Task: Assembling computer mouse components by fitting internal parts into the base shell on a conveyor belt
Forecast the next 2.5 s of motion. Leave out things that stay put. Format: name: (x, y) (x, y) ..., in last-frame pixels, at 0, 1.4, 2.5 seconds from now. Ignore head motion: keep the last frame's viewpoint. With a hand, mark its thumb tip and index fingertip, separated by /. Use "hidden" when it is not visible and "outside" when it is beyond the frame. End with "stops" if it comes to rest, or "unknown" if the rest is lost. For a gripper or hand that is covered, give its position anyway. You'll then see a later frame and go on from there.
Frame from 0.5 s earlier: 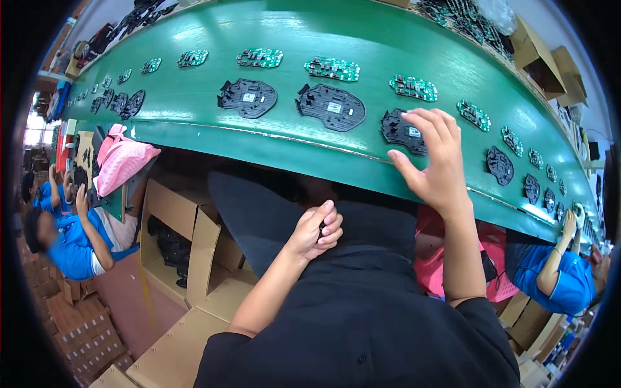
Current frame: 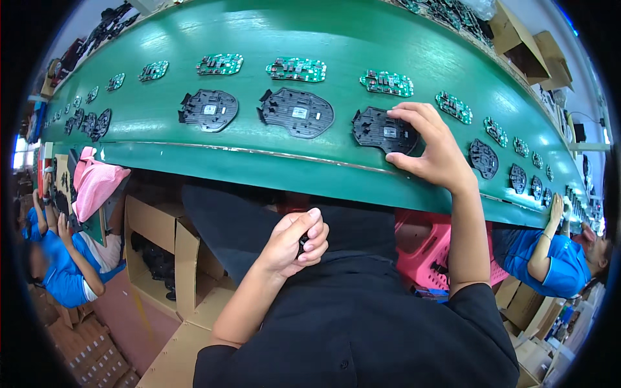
green circuit board: (386, 83) (386, 126) (384, 125)
small black mouse parts: (303, 242) (319, 161) (329, 157)
left hand: (312, 208)/(306, 235) (321, 124)/(342, 136) (342, 139)/(350, 126)

